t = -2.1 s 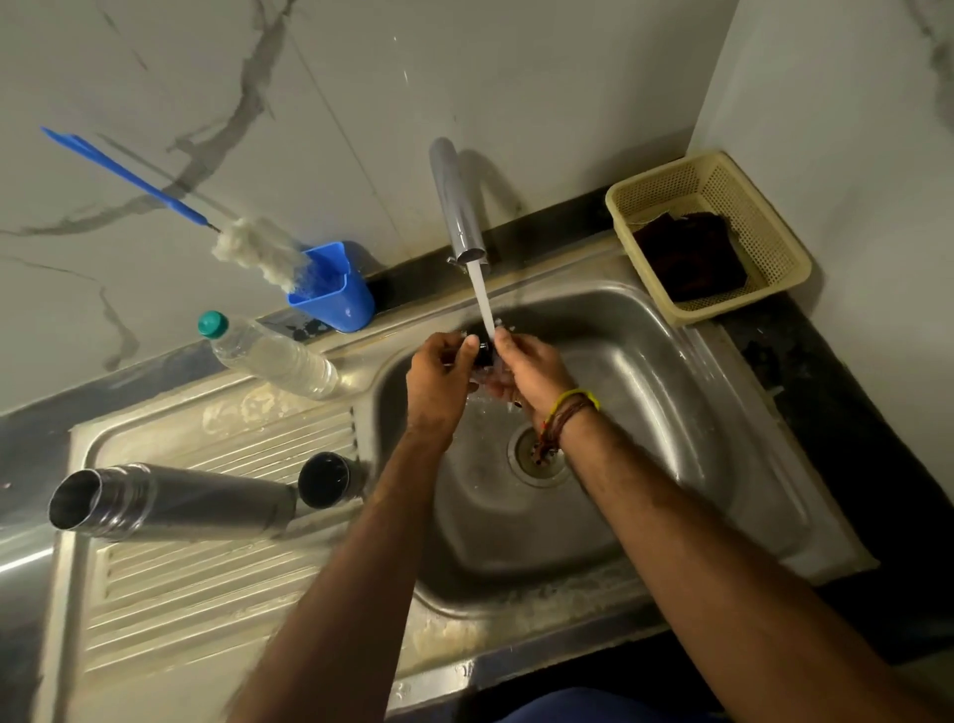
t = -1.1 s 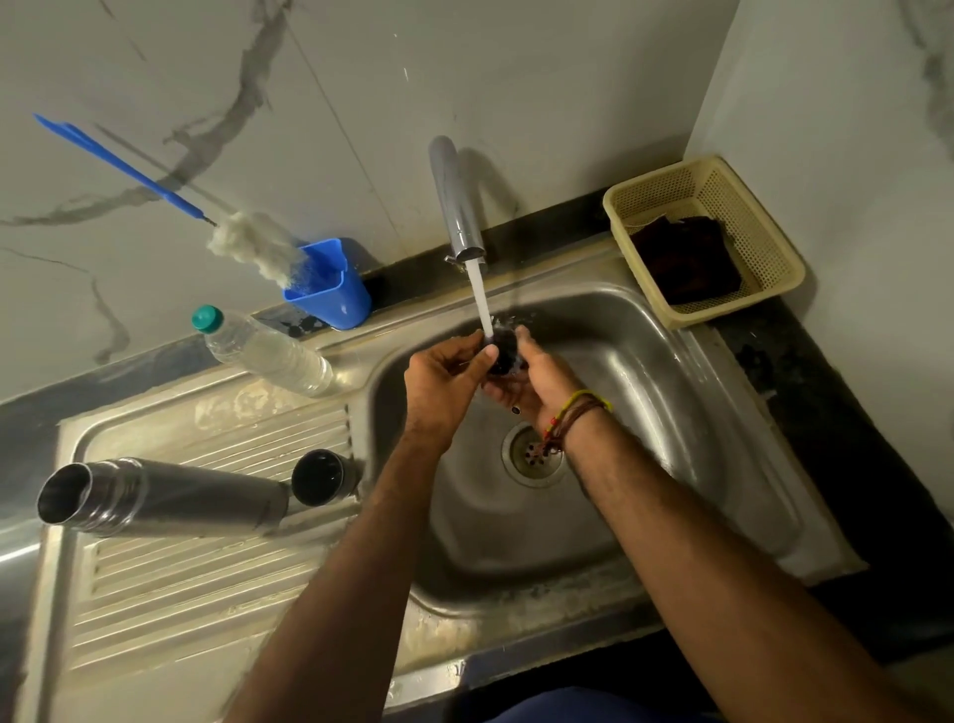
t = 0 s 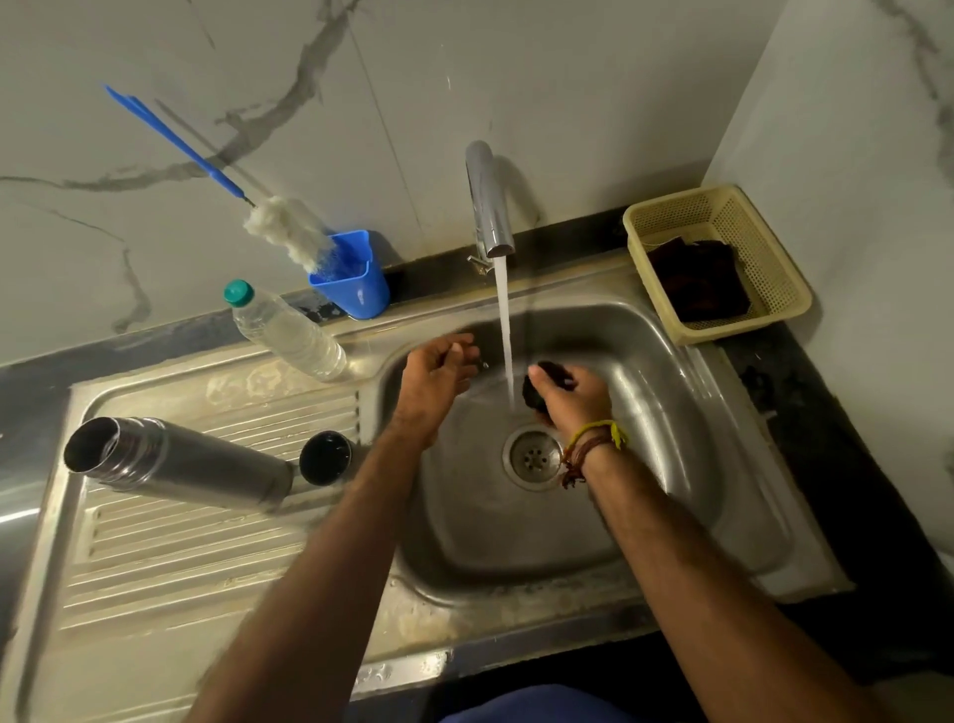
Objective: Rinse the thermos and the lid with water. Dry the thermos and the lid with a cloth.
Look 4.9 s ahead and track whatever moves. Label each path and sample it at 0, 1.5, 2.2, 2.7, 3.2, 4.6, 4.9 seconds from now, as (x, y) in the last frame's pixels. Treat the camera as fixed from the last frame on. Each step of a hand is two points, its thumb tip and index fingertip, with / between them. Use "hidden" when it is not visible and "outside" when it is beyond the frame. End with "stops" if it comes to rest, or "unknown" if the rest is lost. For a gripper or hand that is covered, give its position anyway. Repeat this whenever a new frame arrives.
black thermos stopper lid: (546, 386) (514, 406) (297, 576) (274, 596) stops
dark checkered cloth: (698, 279) (698, 279) (698, 279) (698, 279) (698, 279) (684, 250) (740, 241)
left hand: (455, 348)/(469, 341) (347, 478)/(338, 443) (197, 614)/(176, 582) (200, 601)/(184, 567) (406, 503)/(395, 471) (677, 331)/(671, 277) (631, 334)/(619, 278)
right hand: (532, 366)/(544, 374) (483, 435)/(514, 394) (293, 620)/(296, 560) (290, 611)/(306, 529) (537, 485)/(561, 465) (704, 256)/(708, 254) (778, 240)/(760, 233)

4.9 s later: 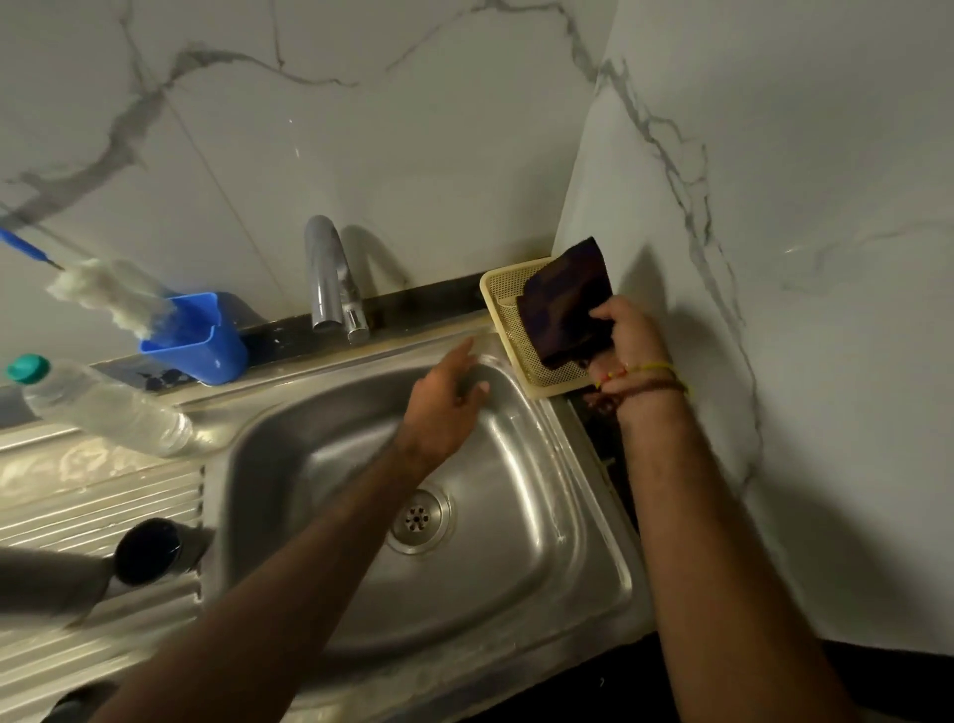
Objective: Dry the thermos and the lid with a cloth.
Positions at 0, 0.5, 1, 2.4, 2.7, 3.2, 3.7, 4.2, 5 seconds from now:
stainless steel thermos: (45, 584) (45, 584) (45, 584) (298, 568) (307, 512) (285, 553) (247, 572) (193, 600) (229, 498)
dark checkered cloth: (566, 304) (348, 538) (237, 599) (437, 532) (470, 526) (204, 468) (154, 519) (72, 568) (128, 547)
left hand: (480, 386)/(470, 335) (143, 616)/(103, 598) (39, 623)/outside (309, 538)/(304, 577) (317, 571)/(310, 508) (226, 564)/(299, 539) (184, 584)/(246, 559) (106, 602)/(173, 575) (141, 520)/(233, 507)
right hand: (590, 305)/(576, 299) (347, 512)/(344, 500) (219, 578)/(249, 548) (436, 512)/(434, 493) (456, 509)/(479, 492) (239, 517)/(219, 429) (218, 561)/(177, 484) (94, 610)/(108, 525) (203, 587)/(144, 531)

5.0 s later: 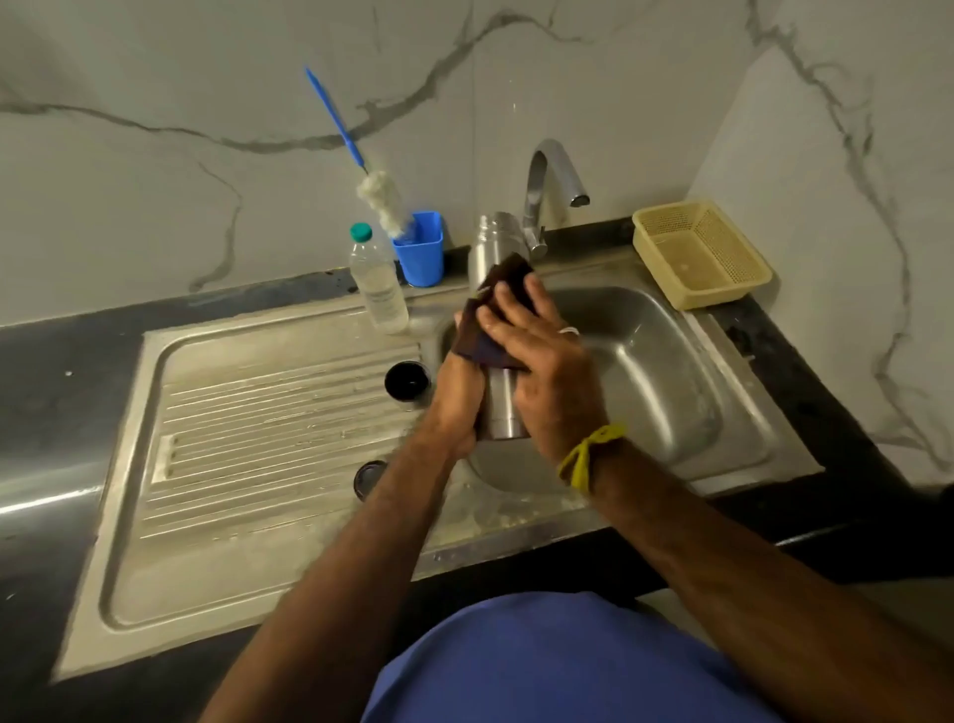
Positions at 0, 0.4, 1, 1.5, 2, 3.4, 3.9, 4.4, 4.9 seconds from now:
stainless steel thermos: (499, 328) (495, 306) (492, 289) (492, 290) (504, 323) (536, 384) (513, 342) (501, 309) (515, 320)
dark checkered cloth: (492, 315) (516, 366) (551, 360) (546, 367) (531, 331) (555, 320) (538, 347) (554, 361) (549, 339)
left hand: (469, 319)/(513, 326) (469, 293)/(526, 329) (473, 264)/(504, 303) (488, 263)/(513, 311) (482, 306)/(515, 323) (524, 363)/(550, 393) (500, 324)/(537, 345) (493, 286)/(523, 322) (506, 304)/(511, 323)
right hand: (525, 355)/(493, 311) (556, 388)/(508, 361) (587, 383)/(546, 352) (583, 392)/(540, 355) (563, 364)/(528, 322) (580, 357)/(554, 310) (571, 383)/(538, 335) (586, 395)/(558, 346) (577, 377)/(548, 327)

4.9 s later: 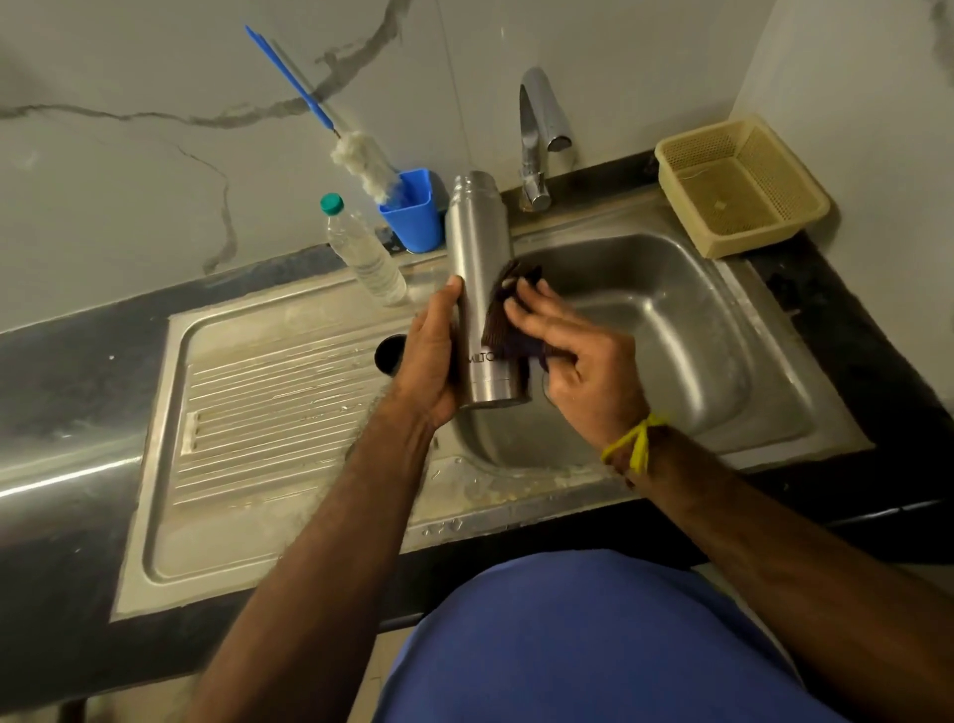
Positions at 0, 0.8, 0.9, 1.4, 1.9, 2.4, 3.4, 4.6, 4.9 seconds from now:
stainless steel thermos: (484, 291) (501, 339) (496, 349) (489, 351) (464, 298) (467, 284) (495, 327) (469, 329) (454, 304)
dark checkered cloth: (514, 313) (500, 245) (500, 255) (506, 300) (485, 348) (479, 355) (506, 284) (489, 356) (495, 372)
left hand: (466, 276)/(488, 293) (501, 324)/(511, 316) (503, 334)/(514, 322) (474, 331)/(516, 353) (446, 287)/(502, 309) (450, 261)/(478, 286) (459, 304)/(499, 315) (447, 313)/(483, 324) (433, 284)/(477, 309)
right hand: (550, 353)/(511, 299) (534, 293)/(503, 235) (533, 293)/(500, 239) (544, 337)/(509, 281) (528, 371)/(478, 340) (526, 385)/(471, 358) (541, 324)/(508, 274) (532, 384)/(481, 356) (539, 397)/(481, 370)

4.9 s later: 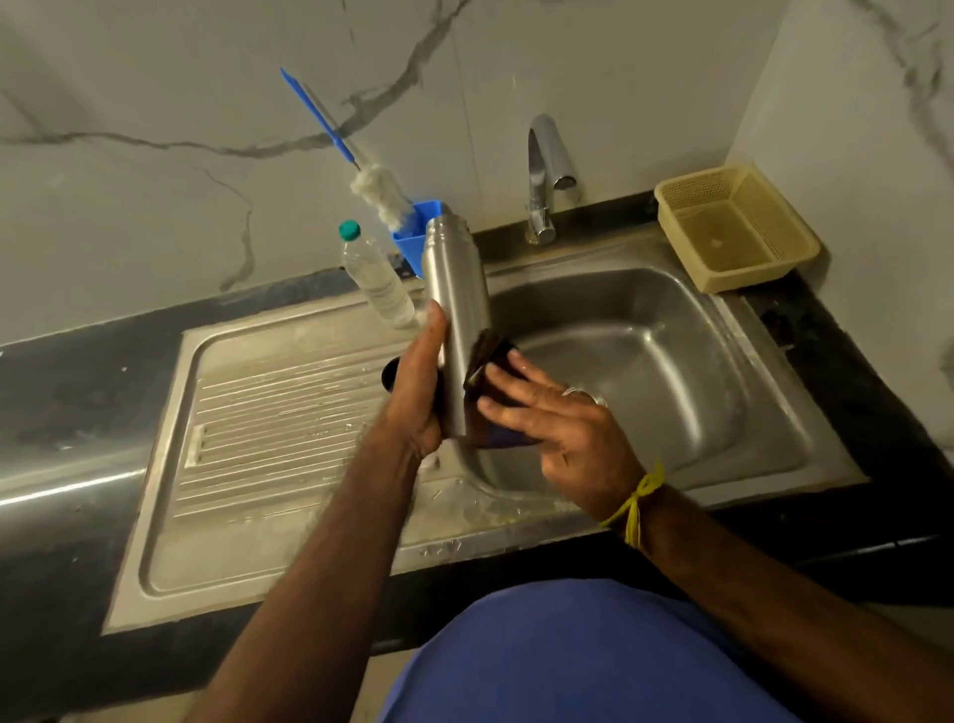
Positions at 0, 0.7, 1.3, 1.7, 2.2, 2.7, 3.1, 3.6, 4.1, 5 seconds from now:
stainless steel thermos: (462, 326) (460, 328) (484, 366) (495, 386) (480, 373) (458, 325) (463, 324) (479, 360) (490, 380) (458, 311)
dark checkered cloth: (499, 392) (502, 377) (492, 334) (508, 284) (511, 346) (491, 404) (515, 373) (514, 323) (499, 272) (487, 397)
left hand: (444, 307)/(483, 332) (458, 312)/(472, 332) (461, 352)/(497, 356) (498, 378)/(504, 364) (464, 353)/(491, 360) (461, 308)/(484, 335) (462, 312)/(477, 328) (473, 357)/(484, 344) (501, 373)/(506, 365) (434, 288)/(474, 310)
right hand: (541, 418)/(487, 390) (538, 410)/(500, 358) (529, 366)/(484, 331) (533, 322)/(506, 273) (546, 385)/(508, 335) (536, 425)/(483, 406) (549, 400)/(514, 356) (542, 356)/(517, 307) (534, 309)/(502, 255) (531, 423)/(477, 403)

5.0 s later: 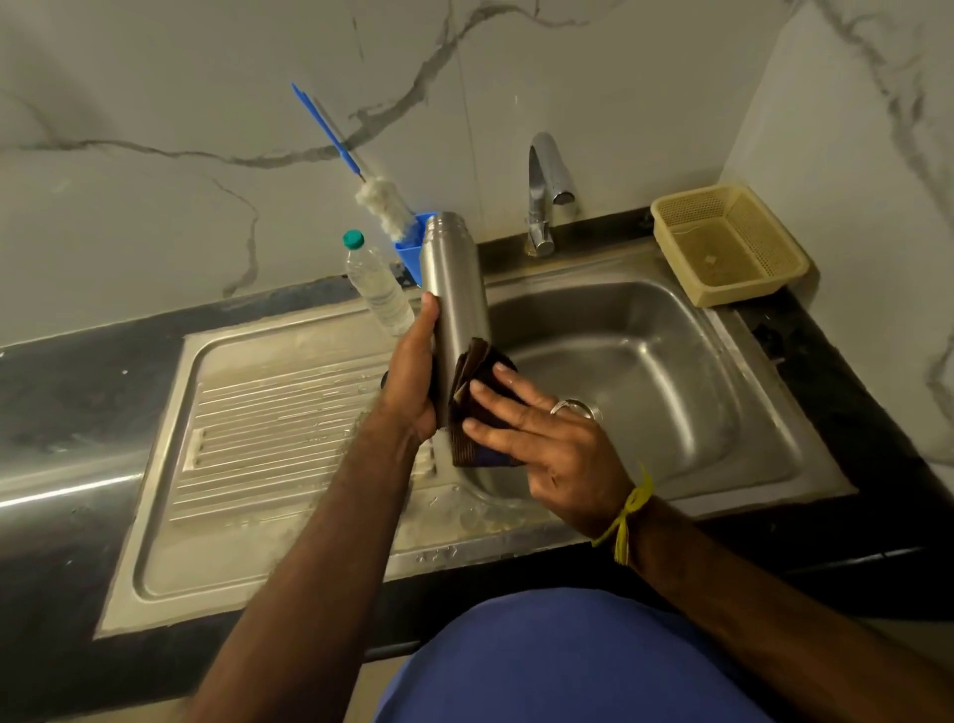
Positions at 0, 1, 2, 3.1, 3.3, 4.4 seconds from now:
stainless steel thermos: (458, 321) (491, 402) (483, 344) (497, 331) (498, 335) (480, 405)
dark checkered cloth: (484, 404) (490, 303) (544, 395) (555, 352) (555, 355) (579, 331)
left hand: (435, 298)/(473, 320) (480, 373)/(509, 392) (486, 301)/(490, 340) (491, 294)/(518, 327) (497, 291)/(504, 323) (481, 465)/(485, 357)
right hand: (527, 430)/(475, 410) (517, 333)/(481, 293) (586, 421)/(536, 387) (591, 390)/(548, 350) (586, 382)/(565, 331) (576, 313)/(555, 290)

